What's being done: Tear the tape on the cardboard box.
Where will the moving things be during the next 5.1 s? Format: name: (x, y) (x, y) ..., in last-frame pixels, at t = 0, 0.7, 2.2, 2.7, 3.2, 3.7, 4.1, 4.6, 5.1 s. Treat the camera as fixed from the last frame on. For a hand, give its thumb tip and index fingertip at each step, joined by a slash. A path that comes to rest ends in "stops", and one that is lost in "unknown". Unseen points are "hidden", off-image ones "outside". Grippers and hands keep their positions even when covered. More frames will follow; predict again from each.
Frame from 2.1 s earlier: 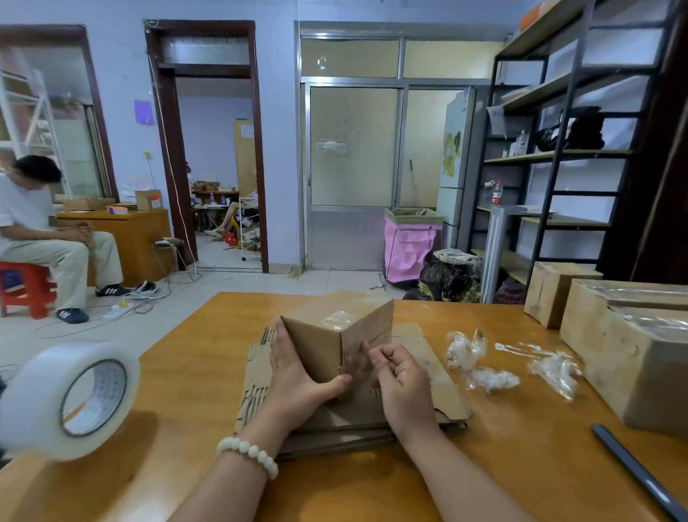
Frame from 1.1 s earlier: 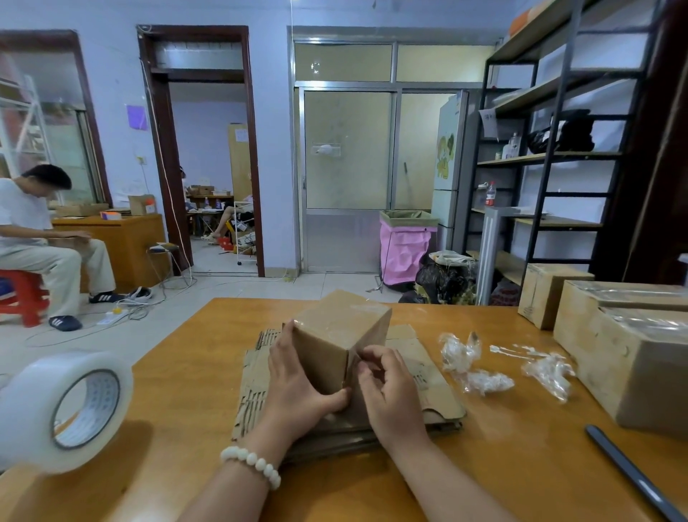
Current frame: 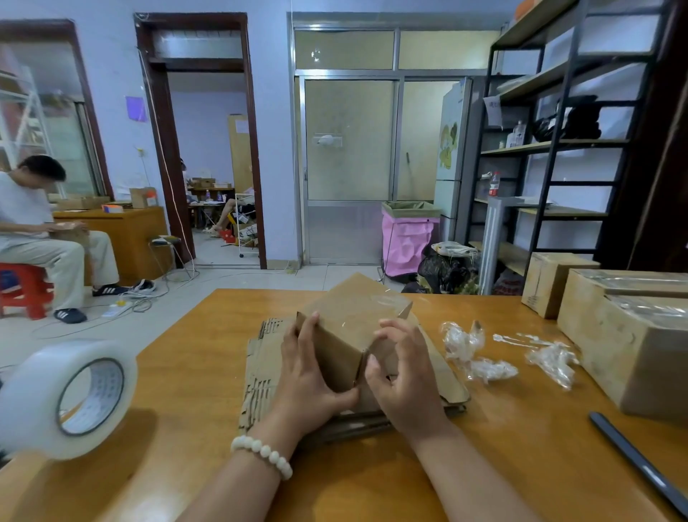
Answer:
small brown cardboard box: (353, 326) (346, 319) (329, 323) (343, 323) (342, 324) (342, 324) (344, 322) (346, 328) (346, 331)
strip of clear tape: (374, 342) (383, 339) (353, 343) (371, 349) (371, 329) (360, 344) (366, 350) (377, 349) (385, 347)
left hand: (364, 390)/(319, 311) (356, 380)/(333, 310) (348, 365)/(287, 303) (361, 372)/(299, 304) (350, 363)/(292, 301) (355, 368)/(294, 303) (359, 376)/(302, 303) (344, 363)/(293, 300) (341, 359)/(293, 301)
right hand: (372, 352)/(372, 335) (375, 339)/(371, 349) (363, 344)/(344, 341) (357, 347)/(357, 361) (364, 353)/(353, 327) (362, 348)/(363, 339) (362, 354)/(355, 354) (365, 363)/(373, 359) (383, 362)/(393, 359)

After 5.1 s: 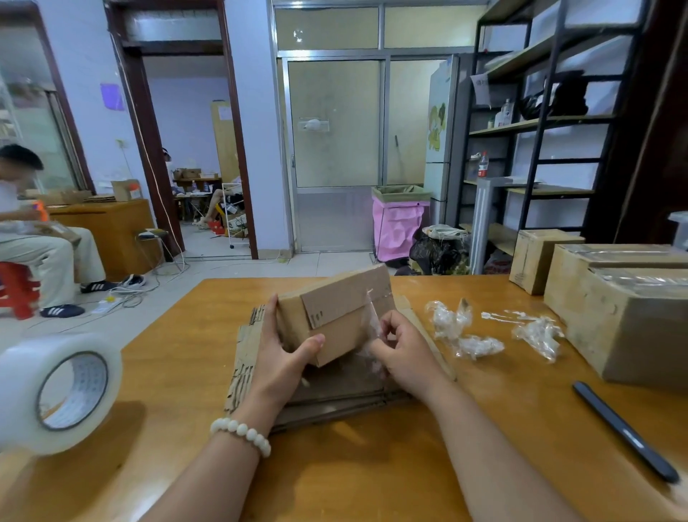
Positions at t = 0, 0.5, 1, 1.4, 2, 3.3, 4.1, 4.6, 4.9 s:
strip of clear tape: (373, 328) (369, 315) (395, 321) (377, 327) (377, 337) (397, 334) (385, 333) (387, 343) (388, 339)
left hand: (328, 341)/(279, 286) (326, 337)/(267, 288) (340, 356)/(289, 286) (347, 356)/(300, 291) (342, 358)/(304, 304) (352, 364)/(325, 308) (339, 354)/(301, 303) (329, 351)/(307, 295) (330, 334)/(281, 301)
right hand: (372, 343)/(381, 340) (369, 325)/(357, 300) (392, 321)/(404, 332) (357, 333)/(369, 342) (384, 314)/(394, 327) (412, 301)/(408, 310) (386, 308)/(397, 313) (386, 317)/(392, 332) (390, 314)/(395, 333)

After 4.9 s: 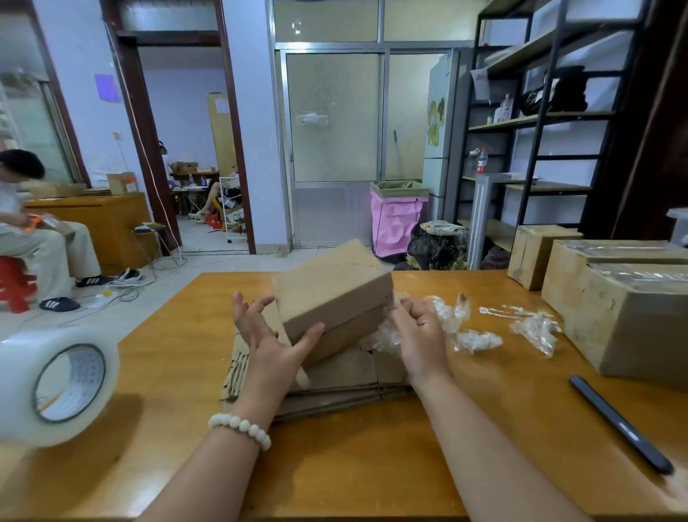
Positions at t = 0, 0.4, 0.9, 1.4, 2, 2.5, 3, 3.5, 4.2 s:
small brown cardboard box: (331, 299) (319, 293) (317, 295) (292, 284) (309, 289) (329, 296) (329, 296) (307, 285) (345, 305)
strip of clear tape: (386, 333) (356, 336) (384, 336) (359, 315) (376, 309) (396, 313) (447, 300) (460, 317) (479, 343)
left hand: (328, 327)/(279, 294) (331, 345)/(290, 283) (313, 344)/(285, 285) (303, 334)/(247, 288) (304, 339)/(278, 281) (315, 346)/(299, 284) (312, 344)/(296, 283) (308, 339)/(259, 290) (318, 347)/(286, 285)
right hand: (388, 307)/(394, 326) (359, 324)/(369, 345) (385, 315)/(362, 289) (361, 326)/(363, 318) (371, 306)/(373, 305) (394, 297)/(387, 300) (450, 292)/(461, 289) (464, 330)/(459, 318) (385, 300)/(380, 287)

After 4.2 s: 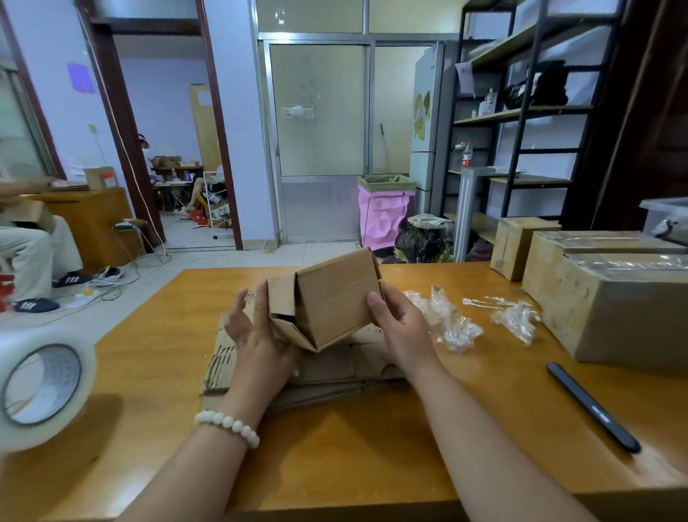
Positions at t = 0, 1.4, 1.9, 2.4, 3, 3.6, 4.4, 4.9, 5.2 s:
strip of clear tape: hidden (339, 323) (338, 323) (335, 324) (350, 320) (350, 319) (351, 313) (379, 303) (371, 307)
left hand: (303, 341)/(268, 280) (325, 345)/(269, 279) (323, 337)/(259, 278) (333, 348)/(269, 279) (335, 347)/(266, 274) (320, 332)/(257, 278) (321, 338)/(268, 275) stops
right hand: (367, 293)/(363, 280) (354, 309)/(342, 308) (360, 306)/(331, 307) (334, 328)/(334, 312) (355, 306)/(358, 312) (354, 317)/(342, 301) (349, 314)/(357, 319) (376, 301)/(380, 286) (359, 302)/(376, 295)

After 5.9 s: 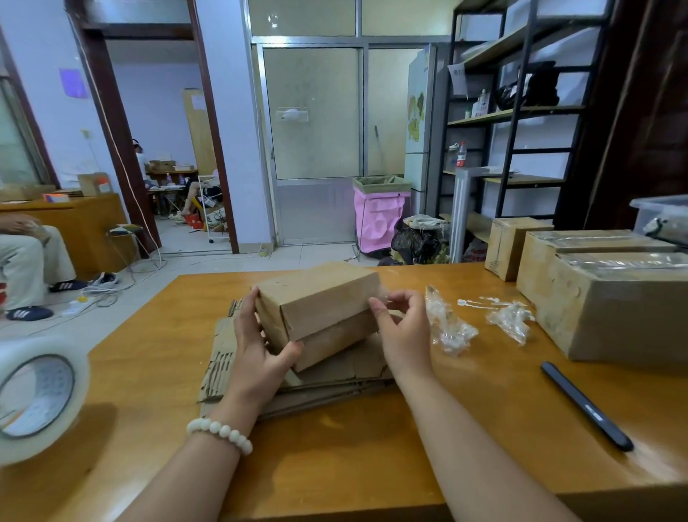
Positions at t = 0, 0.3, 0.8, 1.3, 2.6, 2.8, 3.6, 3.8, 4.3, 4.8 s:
small brown cardboard box: (318, 313) (317, 314) (316, 311) (319, 313) (325, 307) (323, 308) (313, 309) (312, 307) (296, 302) (288, 307)
strip of clear tape: (382, 298) (404, 303) hidden hidden hidden hidden hidden hidden hidden hidden
left hand: (301, 342)/(261, 281) (276, 329)/(259, 283) (271, 325)/(249, 282) (286, 327)/(254, 280) (279, 304)/(281, 331) (278, 306)/(288, 348) (281, 303)/(269, 313) (271, 308)/(262, 307) (322, 342)/(294, 287) (235, 327)/(211, 302)
right hand: (369, 294)/(381, 295) (402, 294)/(393, 297) (438, 321)/(459, 312) (468, 331)/(477, 320) (349, 319)/(358, 293) (346, 323)/(357, 298) (343, 323)/(362, 306) (339, 331)/(352, 306) (332, 365)/(305, 351) (380, 329)/(375, 291)

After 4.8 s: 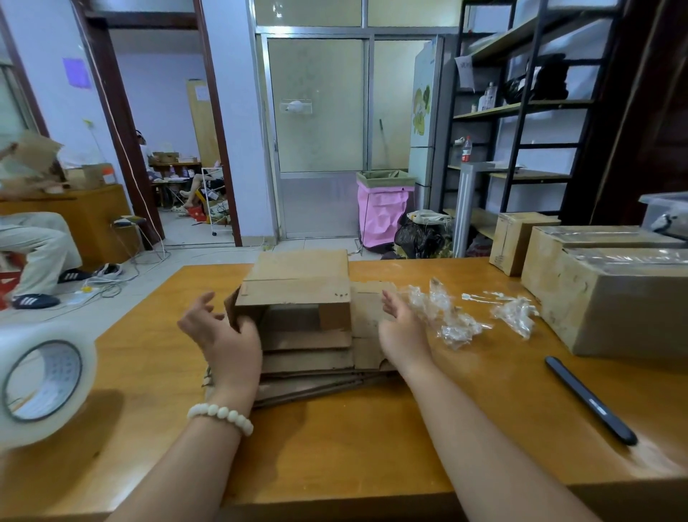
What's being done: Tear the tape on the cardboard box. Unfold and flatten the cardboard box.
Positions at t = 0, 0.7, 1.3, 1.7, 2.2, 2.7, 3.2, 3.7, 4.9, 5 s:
small brown cardboard box: (292, 298) (292, 298) (306, 303) (314, 306) (317, 304) (311, 309) (311, 317) (311, 321) (311, 300) (312, 300)
stack of flattened cardboard boxes: (316, 360) (316, 360) (316, 360) (316, 360) (316, 360) (316, 360) (316, 360) (312, 372) (291, 274) (293, 273)
left hand: (240, 317)/(217, 292) (280, 319)/(257, 310) (319, 327)/(296, 295) (321, 317)/(293, 294) (288, 307)/(278, 296) (272, 304)/(279, 297) (248, 321)/(252, 338) (262, 318)/(225, 319) (257, 307)/(212, 292) (258, 305)/(214, 294)
right hand: (384, 321)/(380, 283) (361, 326)/(356, 289) (377, 308)/(366, 296) (353, 323)/(345, 305) (363, 308)/(387, 284) (316, 367)/(324, 324) (376, 324)/(365, 337) (360, 325)/(398, 310) (355, 335)/(405, 282) (357, 329)/(405, 282)

